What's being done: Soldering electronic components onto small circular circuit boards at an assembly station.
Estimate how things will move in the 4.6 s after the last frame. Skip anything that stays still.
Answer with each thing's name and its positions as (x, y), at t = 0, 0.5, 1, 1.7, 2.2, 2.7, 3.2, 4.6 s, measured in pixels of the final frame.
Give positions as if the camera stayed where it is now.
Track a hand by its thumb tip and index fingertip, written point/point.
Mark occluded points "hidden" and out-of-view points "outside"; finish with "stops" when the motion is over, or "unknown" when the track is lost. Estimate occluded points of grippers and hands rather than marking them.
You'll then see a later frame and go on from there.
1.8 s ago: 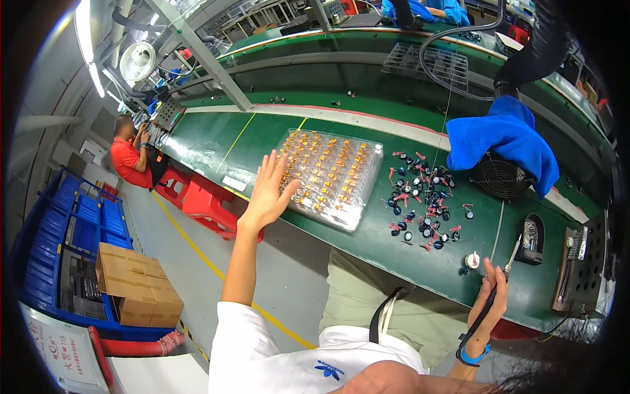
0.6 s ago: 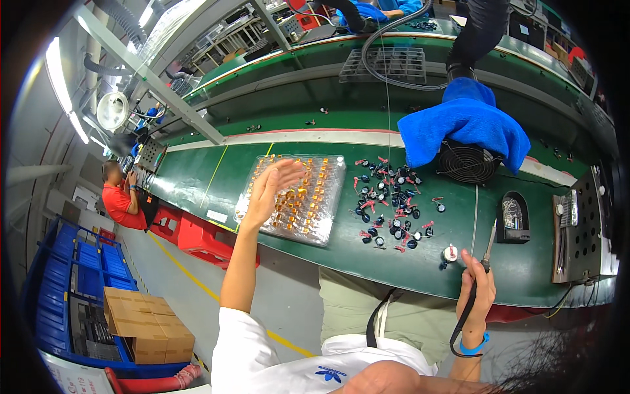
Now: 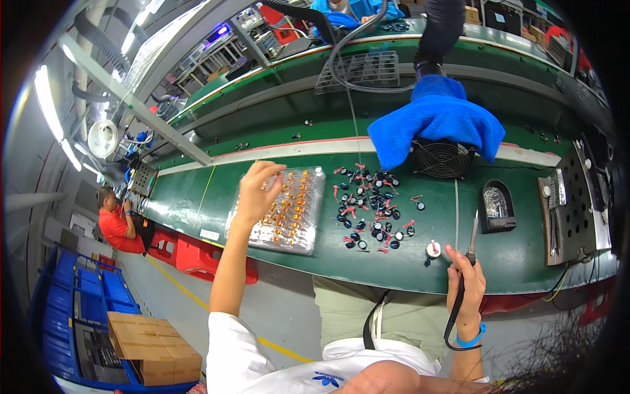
soldering iron: (470, 258) (480, 271) (457, 296) (446, 295) (451, 297) stops
small orange component: hidden (400, 208) (431, 238) (433, 246) stops
left hand: (280, 178)/(283, 168) (391, 213)/(396, 204) (423, 241)/(428, 234) (425, 249)/(429, 242) stops
right hand: (449, 266)/(456, 251) (460, 280)/(468, 264) (441, 308)/(462, 289) (434, 303)/(451, 288) (439, 305)/(458, 289) stops

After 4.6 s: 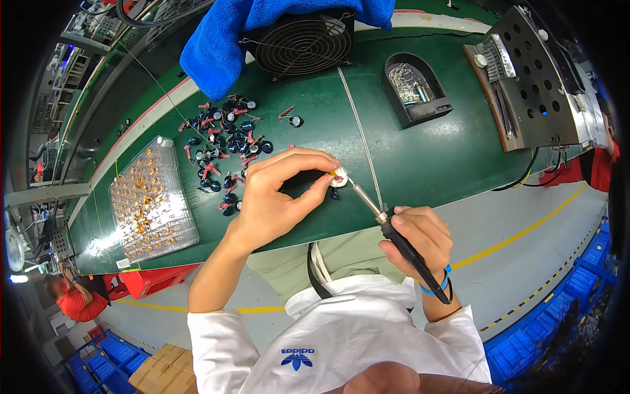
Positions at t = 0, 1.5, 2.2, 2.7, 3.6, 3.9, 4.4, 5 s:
soldering iron: (387, 228) (421, 162) (374, 183) (386, 177) (395, 186) (382, 168) (411, 190) (383, 224)
small orange component: (333, 174) (163, 112) hidden hidden hidden hidden hidden hidden
round black part with red tab: (335, 193) (168, 113) hidden hidden hidden hidden hidden hidden
round black part with red tab: hidden hidden (324, 180) (327, 194) stops
small orange component: hidden hidden hidden hidden (220, 175) (317, 198) (333, 189) (333, 180)
left hand: (325, 180)/(329, 168) (161, 121)/(157, 113) (315, 189)/(316, 186) (185, 206)/(178, 196) (220, 186)/(212, 167) (310, 205)/(305, 194) (321, 200)/(325, 188) (324, 186)/(326, 175)
right hand: (374, 242)/(391, 217) (395, 176)/(398, 156) (356, 199)/(352, 196) (362, 194)/(359, 191) (365, 205)/(368, 196) (335, 220)/(353, 181) (375, 216)/(383, 192) (378, 236)/(393, 213)

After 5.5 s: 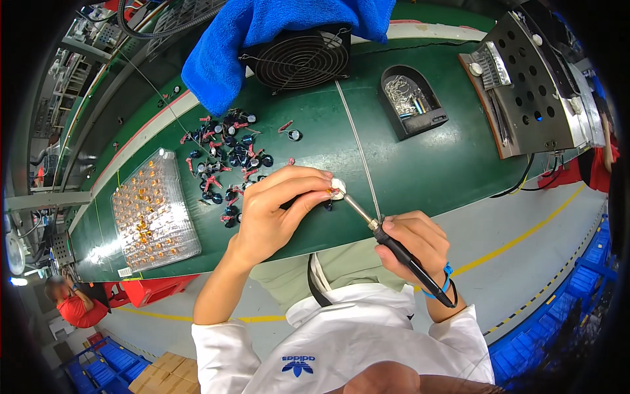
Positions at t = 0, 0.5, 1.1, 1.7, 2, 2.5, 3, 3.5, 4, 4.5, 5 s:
soldering iron: (379, 232) (385, 232) (385, 233) (381, 232) (381, 231) (386, 232) (440, 152) (412, 153) (408, 176) (394, 183) (390, 187)
round black part with red tab: (329, 204) (329, 204) (329, 204) hidden hidden hidden (314, 199) hidden hidden hidden hidden
round black part with red tab: hidden hidden hidden hidden hidden hidden hidden hidden hidden (224, 171) (330, 191)
right hand: (374, 245)/(386, 223) (379, 245)/(390, 223) (379, 246)/(391, 223) (374, 248)/(388, 224) (374, 248)/(388, 224) (379, 247)/(393, 221) (429, 166)/(439, 136) (398, 171)/(401, 141) (390, 191)/(388, 182) (372, 195)/(371, 194) (368, 200)/(369, 201)

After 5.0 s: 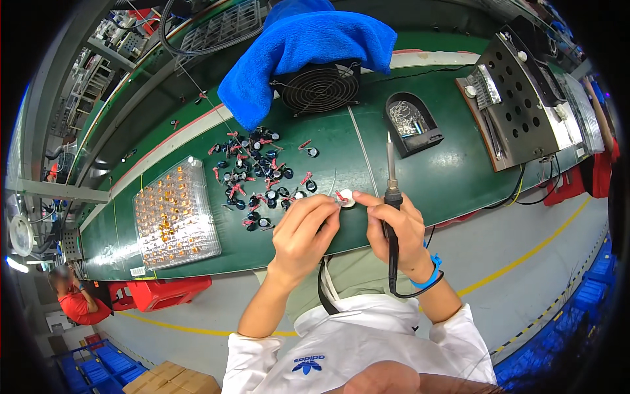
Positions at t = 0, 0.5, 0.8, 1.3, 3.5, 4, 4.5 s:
soldering iron: (393, 197) (386, 202) (391, 192) (392, 194) (386, 239) (391, 237) (411, 187)
round black part with red tab: (341, 200) (344, 208) (346, 213) (346, 213) (346, 213) (346, 213) (300, 197)
small orange component: hidden hidden (174, 212) (193, 204) (341, 200) (313, 192) (282, 185)
left hand: (332, 210)/(331, 205) (337, 225)/(335, 218) (180, 217)/(174, 207) (196, 213)/(192, 205) (334, 206)/(335, 197) unknown
right hand: (373, 209)/(374, 208) (368, 217)/(364, 211) (370, 210)/(369, 201) (370, 212)/(371, 203) (381, 253)/(386, 229) (384, 253)/(393, 225) (401, 216)/(409, 174)

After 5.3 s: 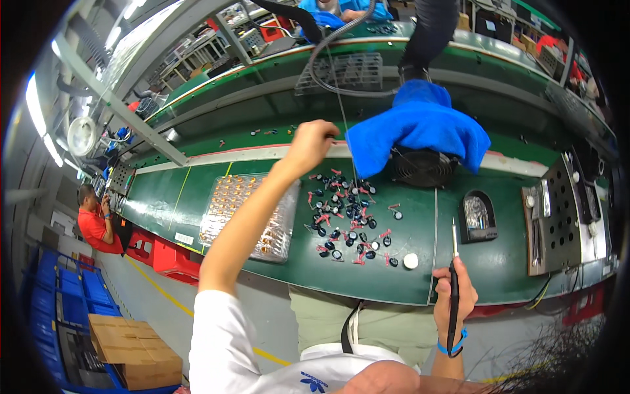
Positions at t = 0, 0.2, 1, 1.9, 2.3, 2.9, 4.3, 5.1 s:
soldering iron: (455, 264) (459, 268) (435, 271) (444, 269) (450, 278) (436, 298) (433, 299) (444, 296)
round black part with red tab: hidden (327, 175) hidden (404, 270) stops
small orange component: hidden hidden hidden (277, 196) (363, 229) (403, 248) (405, 255) (406, 253)
left hand: (329, 140)/(334, 133) (323, 181)/(325, 173) (394, 279)/(401, 269) (268, 202)/(271, 193) (352, 232)/(357, 220) (399, 254)/(405, 232) (400, 260)/(411, 242) (400, 258)/(411, 241)
right hand: (440, 281)/(456, 254) (434, 281)/(441, 265) (419, 279)/(418, 276) (424, 275)/(428, 271) (429, 285)/(434, 277) (426, 309)/(443, 290) (427, 306)/(441, 293) (435, 306)/(449, 288)

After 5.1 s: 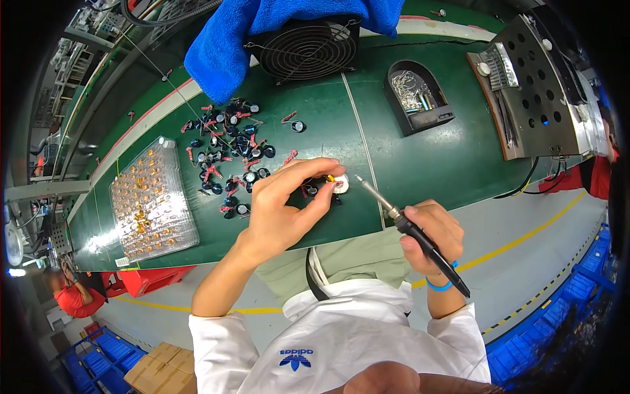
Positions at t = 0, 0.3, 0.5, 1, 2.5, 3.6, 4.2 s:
soldering iron: (403, 222) (426, 199) (415, 181) (398, 180) (383, 185) (414, 192) (398, 170)
round black part with red tab: (336, 199) (335, 195) (214, 151) (184, 70) hidden hidden hidden
small orange component: hidden hidden hidden hidden hidden (302, 174) (338, 195)
left hand: (327, 187)/(332, 162) (314, 195)/(320, 185) (201, 158)/(201, 143) (178, 73)/(177, 67) (163, 189)/(157, 181) (291, 184)/(290, 170) (327, 204)/(325, 197)
right hand: (395, 240)/(406, 208) (418, 223)/(427, 180) (410, 201)/(418, 165) (393, 194)/(400, 163) (359, 205)/(358, 198) (374, 212)/(388, 199) (345, 202)/(371, 174)

